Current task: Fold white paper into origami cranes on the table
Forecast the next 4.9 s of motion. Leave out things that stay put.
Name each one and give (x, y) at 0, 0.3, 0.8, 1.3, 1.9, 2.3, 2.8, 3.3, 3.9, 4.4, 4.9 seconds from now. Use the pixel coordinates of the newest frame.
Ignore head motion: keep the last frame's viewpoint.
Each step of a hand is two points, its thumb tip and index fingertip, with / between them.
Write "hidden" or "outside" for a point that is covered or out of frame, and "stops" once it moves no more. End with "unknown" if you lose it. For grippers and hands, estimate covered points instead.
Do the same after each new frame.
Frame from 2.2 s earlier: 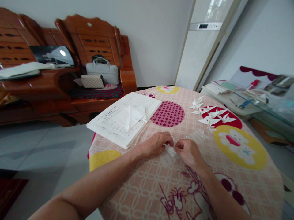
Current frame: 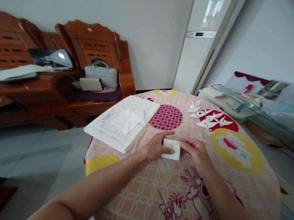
left hand: (175, 154)/(174, 133) (174, 150)/(173, 133) (175, 147)/(174, 133) (176, 149)/(176, 133) (176, 148)/(176, 134) (178, 150)/(177, 133) (179, 149)/(177, 133) (173, 148)/(174, 133) stops
right hand: (180, 143)/(178, 143) (179, 145)/(179, 152) (179, 147)/(178, 139) (178, 147)/(179, 147) (178, 146)/(178, 149) (178, 146)/(178, 148) (178, 146)/(178, 148) (177, 144)/(176, 146) (177, 146)/(175, 148) (177, 146)/(176, 148) (178, 146)/(177, 150)

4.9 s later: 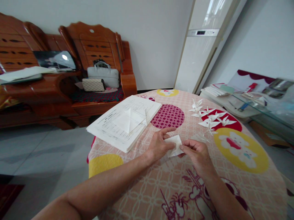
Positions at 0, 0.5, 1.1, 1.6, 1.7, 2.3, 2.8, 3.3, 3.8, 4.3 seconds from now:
small folded white paper: (174, 145) (174, 147) (173, 146) (176, 147) (176, 147) (177, 145) (186, 139) (178, 155) (177, 150) (176, 156)
left hand: (175, 146)/(175, 130) (176, 147)/(176, 131) (177, 147)/(175, 131) (177, 151)/(176, 135) (177, 151)/(176, 135) (177, 152)/(177, 135) (177, 153)/(180, 140) (178, 142)/(179, 137) (177, 143)/(176, 144) (171, 154)/(174, 146)
right hand: (180, 146)/(179, 149) (179, 144)/(179, 150) (177, 144)/(176, 148) (179, 143)/(178, 147) (179, 143)/(178, 145) (181, 142)/(180, 145) (190, 138)/(190, 140) (180, 151)/(182, 155) (180, 146)/(180, 152) (177, 150)/(177, 148)

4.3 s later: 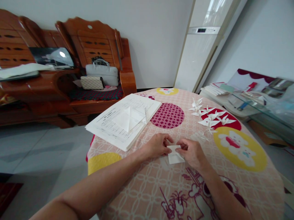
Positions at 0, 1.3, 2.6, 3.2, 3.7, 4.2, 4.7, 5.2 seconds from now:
left hand: (171, 152)/(174, 144) (169, 156)/(170, 158) (168, 151)/(168, 153) (167, 151)/(167, 153) (168, 151)/(166, 153) (168, 155)/(170, 158) (166, 168)/(173, 161) (164, 162)/(173, 159)
right hand: (177, 149)/(177, 147) (177, 162)/(178, 162) (175, 157)/(175, 152) (176, 154)/(175, 158) stops

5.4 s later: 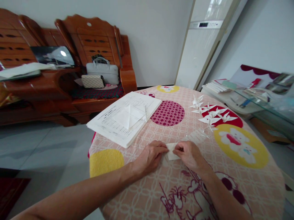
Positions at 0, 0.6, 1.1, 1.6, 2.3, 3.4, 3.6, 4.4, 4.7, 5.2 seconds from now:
small folded white paper: (173, 152) (174, 151) (175, 151) (175, 151) (174, 149) (176, 151) (176, 151) (177, 136) (178, 138) (180, 144)
left hand: (163, 153)/(170, 152) (167, 158)/(176, 155) (166, 159)/(174, 155) (165, 159)/(174, 154) (167, 162)/(178, 156) (167, 161)/(176, 155) (165, 160)/(175, 155) (178, 138)/(177, 140) (181, 136)/(177, 143) (182, 142)/(176, 144)
right hand: (175, 150)/(175, 154) (175, 149)/(175, 154) (183, 154)/(183, 158) (181, 154)/(182, 159) (182, 155)/(182, 158) (186, 150)/(185, 153) (180, 147)/(182, 152) (179, 138)/(178, 140) (180, 137)/(179, 141) (181, 139)/(179, 143)

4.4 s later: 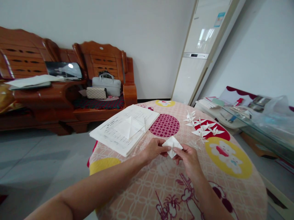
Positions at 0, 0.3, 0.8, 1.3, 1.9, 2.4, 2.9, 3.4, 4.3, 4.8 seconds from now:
small folded white paper: (172, 147) (173, 148) (174, 154) (175, 155) (177, 150) (177, 149) (176, 149) (173, 148) (171, 158) (172, 155)
left hand: (173, 148)/(172, 150) (175, 146)/(172, 152) (176, 151)/(172, 154) (173, 145)/(169, 154) (178, 153)/(176, 158) (178, 150)/(179, 159) (177, 149)/(177, 155) (171, 149)/(167, 151) (168, 166)/(171, 166) (171, 164)/(168, 167)
right hand: (174, 148)/(173, 150) (175, 147)/(174, 151) (175, 149)/(174, 153) (175, 149)/(175, 153) (180, 146)/(180, 152) (180, 145)/(179, 151) (178, 145)/(177, 151) (177, 150)/(179, 156) (179, 167)/(173, 166) (178, 167)/(173, 168)

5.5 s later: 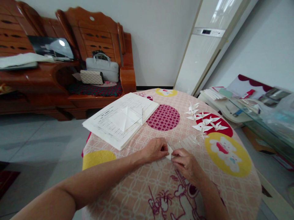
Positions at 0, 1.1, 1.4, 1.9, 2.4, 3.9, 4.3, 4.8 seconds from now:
left hand: (167, 153)/(166, 154) (168, 153)/(166, 154) (168, 154)/(166, 154) (168, 153)/(166, 154) (169, 154)/(167, 155) (158, 150)/(158, 153) (155, 150)/(157, 152) (153, 146)/(159, 148)

